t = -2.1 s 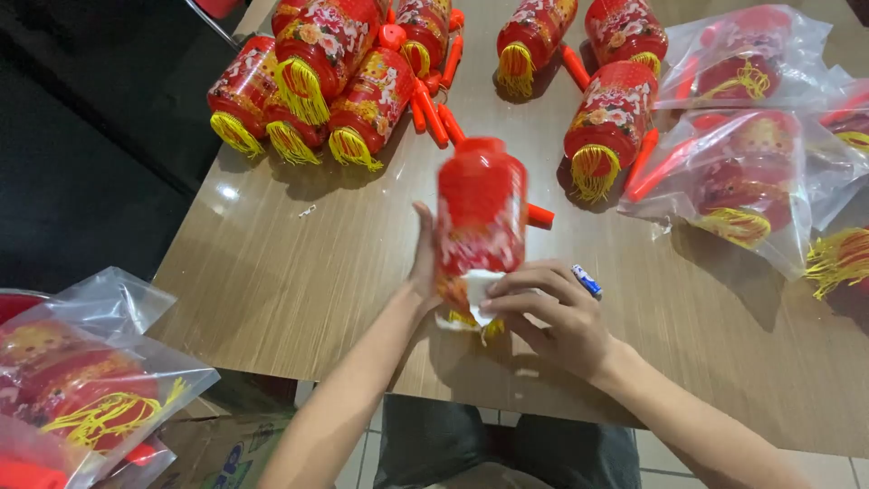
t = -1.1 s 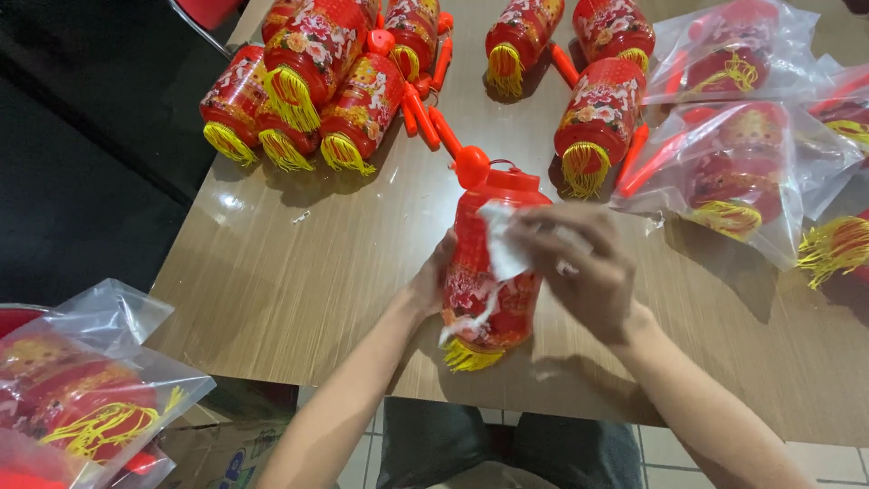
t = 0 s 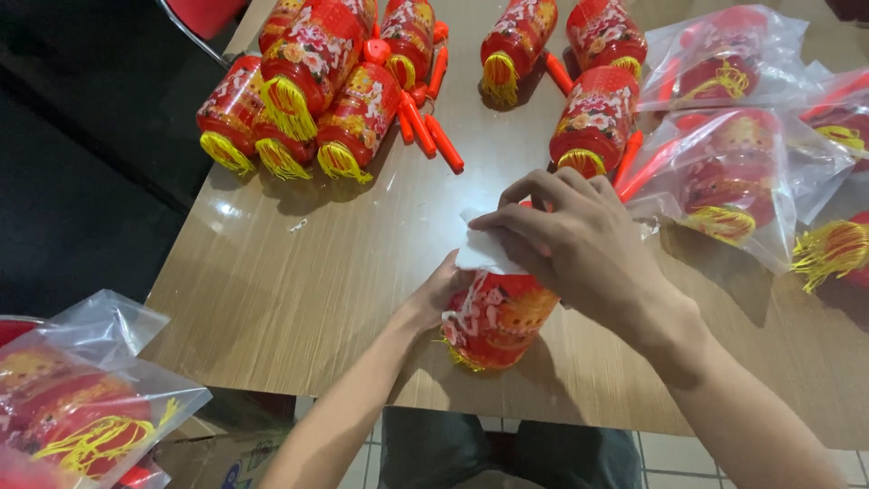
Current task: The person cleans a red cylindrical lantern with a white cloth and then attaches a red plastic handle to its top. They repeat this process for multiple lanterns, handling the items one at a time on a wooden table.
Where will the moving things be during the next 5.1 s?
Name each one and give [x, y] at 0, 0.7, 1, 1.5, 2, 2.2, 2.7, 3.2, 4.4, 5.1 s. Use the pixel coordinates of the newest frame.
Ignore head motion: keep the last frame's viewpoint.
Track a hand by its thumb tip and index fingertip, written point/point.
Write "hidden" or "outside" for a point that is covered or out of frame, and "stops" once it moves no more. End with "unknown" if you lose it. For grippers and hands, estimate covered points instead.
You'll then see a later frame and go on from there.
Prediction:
red lantern with yellow tassel: [500, 306] [500, 290] [494, 297] [480, 293] [467, 273] [481, 282] [473, 287] [481, 279] [453, 216] [435, 208]
white cloth: [485, 247] [577, 181] [522, 195] [550, 190] [568, 181] [576, 177] [542, 186] [559, 168] [512, 268] [515, 277]
red plastic handle tube: [490, 172] [569, 227] [559, 237] [547, 251] [537, 261] [554, 231] [577, 240] [621, 251] [522, 213] [522, 213]
left hand: [472, 274]/[507, 253] [453, 274]/[506, 255] [447, 265]/[501, 252] [411, 284]/[460, 277] [412, 281]/[462, 278] [407, 283]/[460, 280] [429, 238]/[492, 240] [432, 230]/[497, 234] [392, 209]/[476, 193] [374, 214]/[442, 196]
right hand: [501, 237]/[479, 220] [597, 157]/[564, 148] [529, 192]/[486, 183] [546, 170]/[525, 173] [517, 213]/[505, 172] [576, 167]/[570, 138] [542, 204]/[504, 180] [538, 203]/[527, 187] [511, 287]/[498, 281] [501, 273]/[498, 261]

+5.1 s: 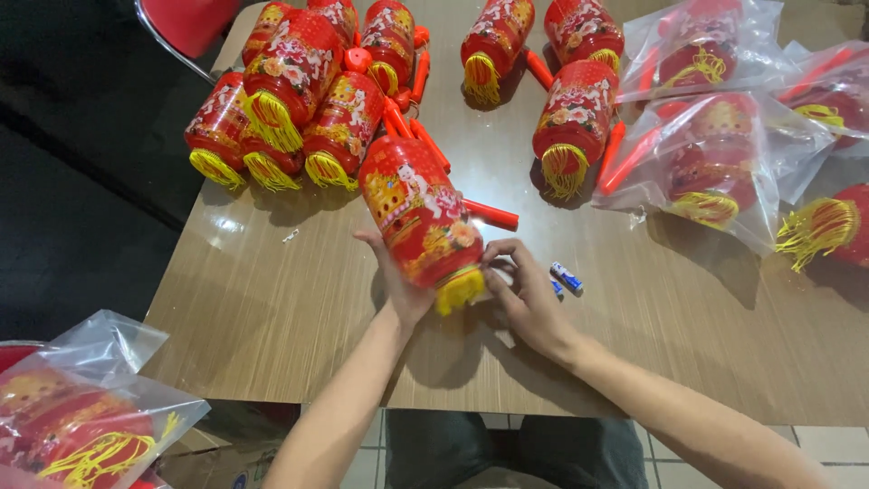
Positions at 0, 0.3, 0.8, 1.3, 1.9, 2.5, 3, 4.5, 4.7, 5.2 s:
red lantern with yellow tassel: [418, 215] [421, 211] [426, 207] [438, 221] [464, 268] [433, 252] [432, 244] [359, 219] stops
white cloth: [500, 278] [470, 303] [502, 280] [529, 251] [521, 220] hidden hidden hidden [626, 168] [533, 204]
red plastic handle tube: [489, 215] [489, 215] hidden hidden hidden [503, 230] [510, 231] [532, 208] [524, 190] [505, 208]
left hand: [356, 224]/[426, 202] [371, 213]/[430, 193] [393, 219]/[430, 194] [409, 227]/[444, 206] [420, 240]/[464, 230] [401, 241]/[442, 222] [381, 245]/[420, 217] [499, 213]/[493, 196] [485, 201]/[481, 188] [472, 203]/[467, 206]
right hand: [486, 275]/[482, 263] [488, 275]/[469, 264] [501, 264]/[503, 256] [518, 239]/[515, 232] [523, 230]/[513, 230] [495, 238]/[493, 219] [501, 234]/[506, 236] [538, 219]/[540, 200] [594, 167]/[584, 167] [522, 222]/[530, 201]

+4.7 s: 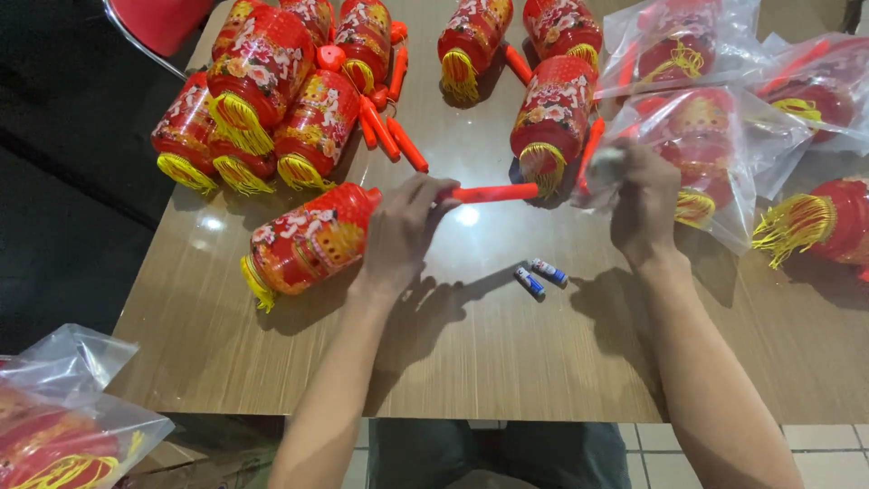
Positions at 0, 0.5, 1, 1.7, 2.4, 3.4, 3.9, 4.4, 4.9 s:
white cloth: [602, 170] [509, 207] [592, 159] [535, 206] [514, 227] [553, 188] [545, 189] [478, 281] [478, 281]
red plastic handle tube: [500, 193] [481, 211] [512, 201] [493, 211] [495, 229] [508, 202] [511, 201] [508, 213] [501, 236]
left hand: [462, 204]/[458, 190] [447, 207]/[443, 210] [474, 229]/[465, 222] [457, 222]/[453, 195] [485, 237]/[488, 222] [461, 216]/[460, 202] [456, 212]/[453, 199] [460, 222]/[463, 208] [480, 243]/[472, 236]
right hand: [571, 168]/[561, 168] [500, 224]/[508, 202] [597, 157]/[589, 147] [521, 215]/[543, 196] [497, 238]/[501, 209] [539, 188]/[543, 179] [555, 180]/[540, 186] [508, 241]/[524, 176] [505, 246]/[499, 225]

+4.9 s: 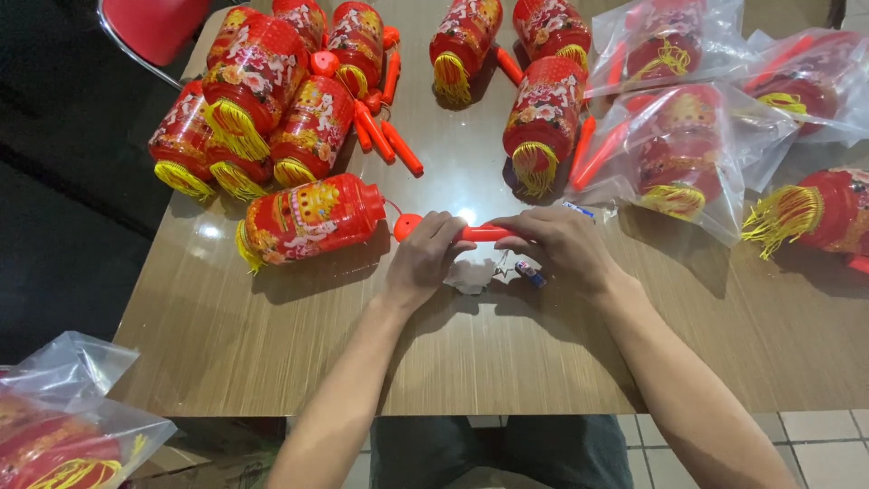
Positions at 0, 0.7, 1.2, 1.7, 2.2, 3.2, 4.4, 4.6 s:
red plastic handle tube: [494, 234] [494, 230] [498, 229] [508, 218] [498, 233] [485, 239] [489, 233] [499, 229]
blue and silver battery: [580, 209] [580, 209] [580, 209] [580, 209] [580, 209] hidden [511, 215] hidden
blue and silver battery: [530, 273] [530, 273] [530, 273] [530, 273] [530, 273] [524, 205] hidden hidden
left hand: [474, 241]/[466, 234] [477, 242]/[459, 241] [478, 242]/[462, 238] [472, 235]/[454, 241] [498, 274]/[490, 221] [484, 253]/[475, 242] [486, 252]/[479, 228] [477, 252]/[470, 218]
right hand: [498, 242]/[492, 222] [510, 238]/[514, 234] [502, 238]/[514, 227] [509, 224]/[509, 212] [487, 243]/[503, 195] [527, 204]/[536, 185] [515, 221]/[516, 176] [513, 213]/[526, 175]

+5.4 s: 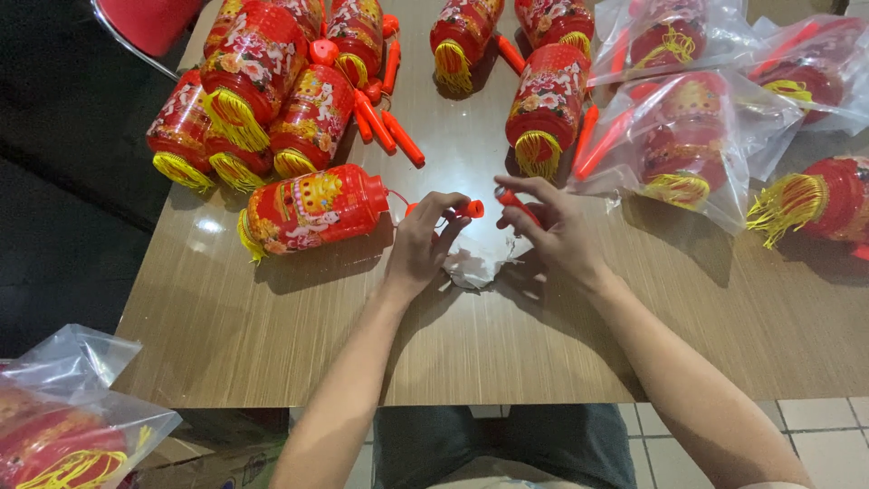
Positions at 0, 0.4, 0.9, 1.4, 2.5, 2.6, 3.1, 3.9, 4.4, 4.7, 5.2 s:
red plastic handle tube: [520, 209] [519, 222] [519, 226] [503, 225] [504, 222] [509, 223] [509, 222] [501, 220] [502, 222] [505, 225] [503, 239]
left hand: [471, 219]/[471, 204] [473, 221]/[477, 204] [475, 230]/[485, 212] [479, 232]/[490, 216] [473, 229]/[483, 212] [471, 228]/[480, 211] [472, 227]/[482, 213] [473, 226]/[481, 210] [473, 228]/[481, 210] [477, 234]/[481, 215] [478, 244]/[489, 229]
right hand: [502, 212]/[499, 177] [496, 231]/[496, 210] [498, 235]/[495, 213] [503, 217]/[505, 218] [501, 223]/[498, 210] [503, 235]/[508, 209] [499, 230]/[507, 217] [505, 218]/[507, 224] [505, 220]/[503, 216] [490, 238]/[486, 224] [504, 238]/[507, 245]

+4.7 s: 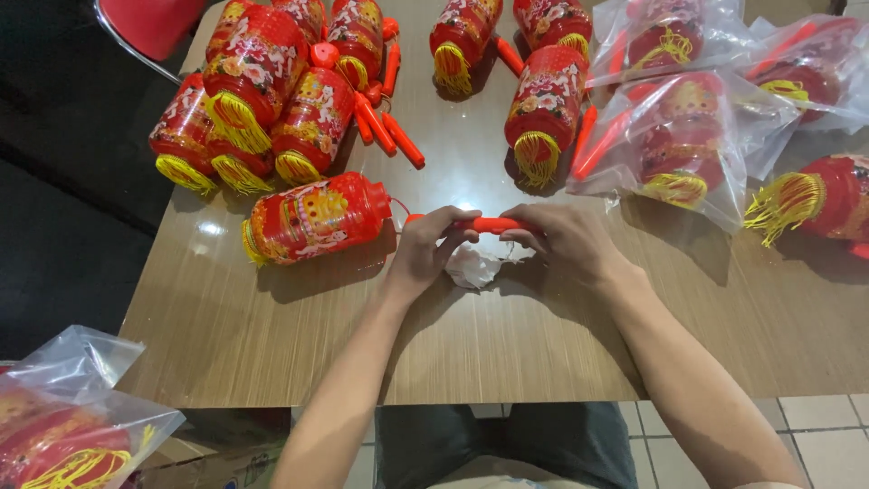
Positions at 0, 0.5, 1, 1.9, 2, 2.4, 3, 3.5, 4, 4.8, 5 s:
red lantern with yellow tassel: [318, 219] [318, 219] [318, 219] [435, 204] [436, 205] [414, 225] [425, 190] [431, 182] [440, 164] [426, 156] [424, 153]
red plastic handle tube: [505, 225] [503, 239] [510, 208] [555, 181] [558, 179] [565, 221] [505, 248] [493, 247] [476, 272] [489, 248] [495, 238]
left hand: [477, 234]/[481, 215] [478, 244]/[489, 230] [429, 240]/[398, 147] [366, 177]/[437, 169] [376, 182]/[444, 176] [362, 206]/[419, 185] [442, 217]/[404, 149] [434, 193]/[465, 231] [460, 219]/[466, 183] [446, 216]/[432, 166] [435, 215]/[422, 162]
right hand: [490, 238]/[486, 225] [504, 238]/[507, 246] [512, 217]/[505, 220] [564, 171]/[540, 189] [565, 168]/[542, 186] [577, 231]/[548, 238] [509, 253]/[500, 270] [496, 255]/[487, 260] [477, 281]/[470, 280] [488, 253]/[489, 259] [498, 244]/[494, 251]

